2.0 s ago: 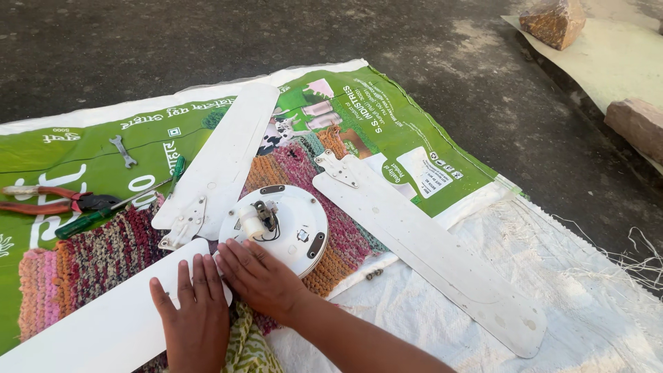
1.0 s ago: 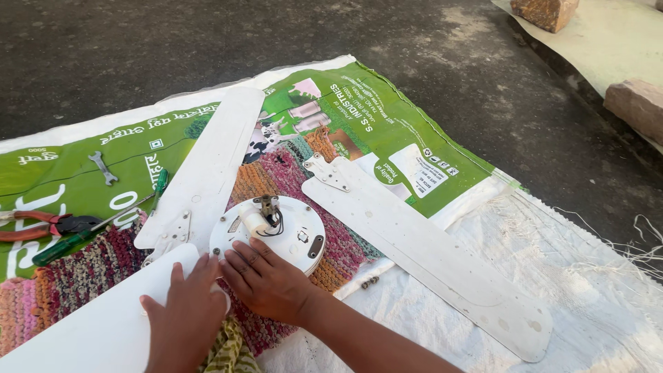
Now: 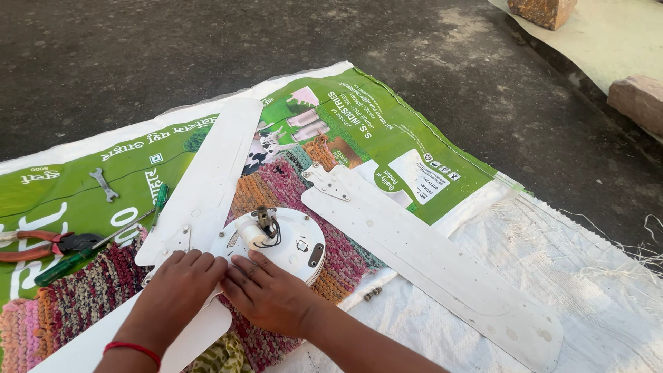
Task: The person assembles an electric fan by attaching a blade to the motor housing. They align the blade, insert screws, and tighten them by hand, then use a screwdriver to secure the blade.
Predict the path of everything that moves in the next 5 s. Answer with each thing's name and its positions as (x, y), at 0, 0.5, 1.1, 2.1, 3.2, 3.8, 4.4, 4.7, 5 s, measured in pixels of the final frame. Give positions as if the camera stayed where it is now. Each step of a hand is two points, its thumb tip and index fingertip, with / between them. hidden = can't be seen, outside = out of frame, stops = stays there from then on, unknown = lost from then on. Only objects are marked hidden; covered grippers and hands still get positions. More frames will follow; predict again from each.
white fan blade: (112, 344) (124, 346) (127, 351) (108, 362) (139, 351) (144, 345) (137, 354) (127, 358) (144, 358)
left hand: (208, 283)/(218, 268) (204, 284)/(214, 269) (210, 281)/(213, 269) (211, 263)/(198, 285) (222, 280)/(215, 274) (222, 286)/(223, 279) (227, 277)/(217, 282) (228, 277)/(215, 277) (219, 279)/(208, 288)
right hand: (238, 301)/(224, 277) (235, 301)/(223, 276) (235, 301)/(224, 278) (237, 305)/(226, 280) (248, 308)/(236, 285) stops

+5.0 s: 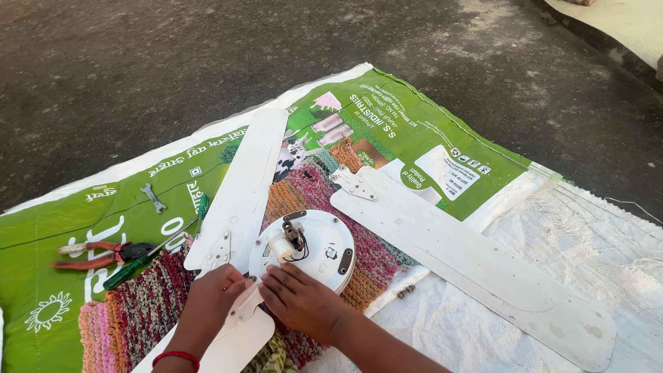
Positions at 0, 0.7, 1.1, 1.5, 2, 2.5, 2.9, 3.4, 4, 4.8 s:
white fan blade: (186, 354) (174, 355) (170, 357) (165, 358) (169, 356) (161, 361) (171, 358) (170, 361) (166, 364) outside
left hand: (249, 282)/(240, 290) (249, 278)/(250, 273) (254, 275)/(246, 281) (250, 274)/(244, 274) (255, 273)/(244, 277) (245, 279)/(237, 277) (217, 287)/(204, 300) (214, 289)/(200, 291) (215, 294)/(201, 287) (221, 304)/(198, 325)
right hand: (279, 306)/(264, 284) (277, 304)/(265, 281) (275, 304)/(264, 283) (273, 304)/(265, 281) (276, 303)/(265, 280) (276, 304)/(263, 281) (276, 305)/(262, 282) (276, 312)/(260, 295) (277, 314)/(261, 295) (272, 314)/(268, 301)

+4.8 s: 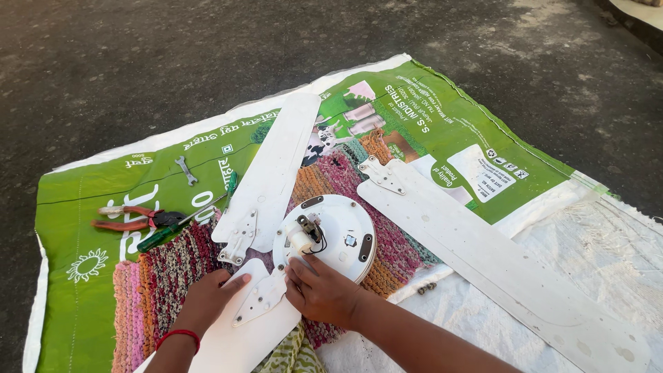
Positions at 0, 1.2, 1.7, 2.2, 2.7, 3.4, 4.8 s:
white fan blade: (212, 345) outside outside outside outside outside outside
right hand: (297, 293)/(294, 280) (277, 254)/(281, 263) (273, 265)/(280, 272) (274, 265)/(273, 268) (276, 270)/(276, 268) (279, 272)/(277, 261) (268, 267)/(269, 271)

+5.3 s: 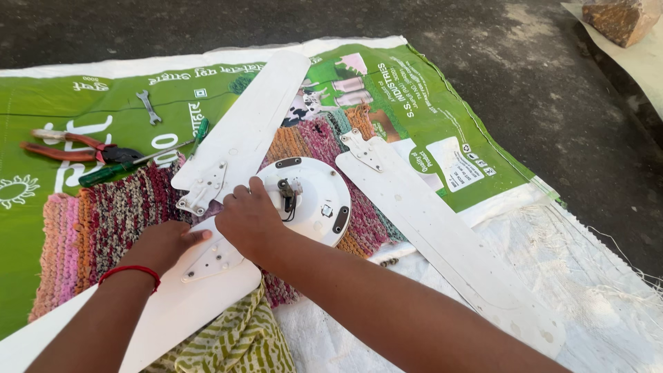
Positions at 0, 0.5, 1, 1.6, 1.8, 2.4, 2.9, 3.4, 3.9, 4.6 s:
white fan blade: (109, 323) (50, 369) (92, 337) (95, 328) (96, 326) (88, 330) (85, 336) (81, 340) (95, 339) (97, 339)
left hand: (208, 236)/(185, 251) (214, 235)/(193, 243) (215, 237)/(194, 245) (216, 236)/(195, 244) (217, 236)/(197, 243) (216, 236)/(195, 246) (214, 236)/(197, 242) (218, 236)/(195, 245) (216, 238)/(193, 253) (218, 240)/(198, 254)
right hand: (237, 226)/(238, 230) (249, 222)/(250, 225) (250, 232)/(247, 238) (251, 225)/(252, 231) (248, 226)/(249, 233) (253, 223)/(252, 228) (254, 219)/(251, 226) (258, 233)/(254, 231) (256, 221)/(253, 226) (253, 228)/(245, 229)

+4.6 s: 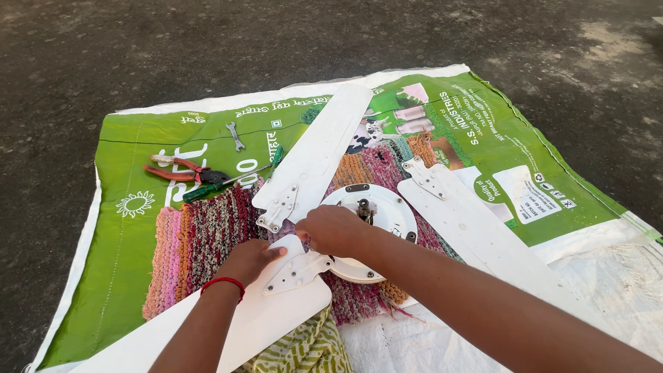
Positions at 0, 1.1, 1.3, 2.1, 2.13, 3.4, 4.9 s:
white fan blade: (192, 326) (188, 337) (193, 343) (214, 350) (214, 350) (214, 350) (227, 332)
small metal screw: hidden hidden hidden hidden hidden (300, 206) (312, 231)
left hand: (285, 251)/(268, 263) (288, 253)/(269, 264) (287, 259)/(266, 272) (301, 252)/(298, 248) (301, 251)/(299, 249) (296, 208)/(295, 203) (277, 260)/(271, 260)
right hand: (317, 242)/(310, 242) (315, 242)/(309, 244) (313, 241)/(308, 242) (308, 232)/(303, 233) (309, 232)/(305, 233) (300, 207)/(304, 203) (315, 231)/(313, 228)

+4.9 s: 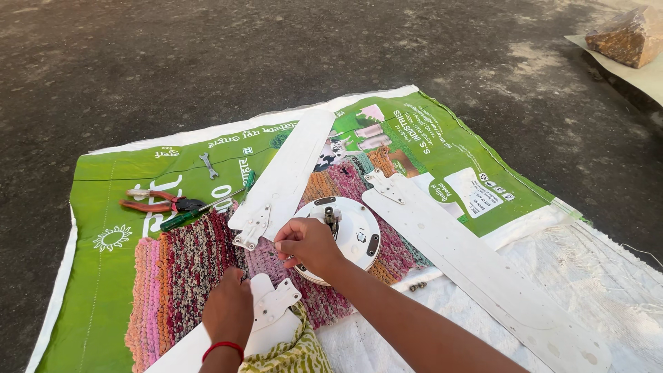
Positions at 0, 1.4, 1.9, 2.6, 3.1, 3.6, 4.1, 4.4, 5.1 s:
white fan blade: (202, 350) (184, 339) (169, 347) (164, 353) (158, 363) (158, 361) (153, 363) stops
small metal screw: (276, 245) (286, 243) (292, 253) (287, 256) stops
left hand: (247, 276)/(243, 278) (246, 256)/(241, 268) (244, 262)/(232, 284) (243, 266)/(231, 287) (242, 268)/(232, 288) (243, 269)/(232, 289) (245, 267)/(235, 285) stops
right hand: (278, 245)/(277, 242) (287, 242)/(285, 240) (291, 250)/(290, 250) (288, 256)/(286, 258) (285, 263)/(288, 258) (282, 271)/(291, 257) (292, 259)/(287, 259) (290, 263)/(290, 253) (293, 258)/(292, 257)

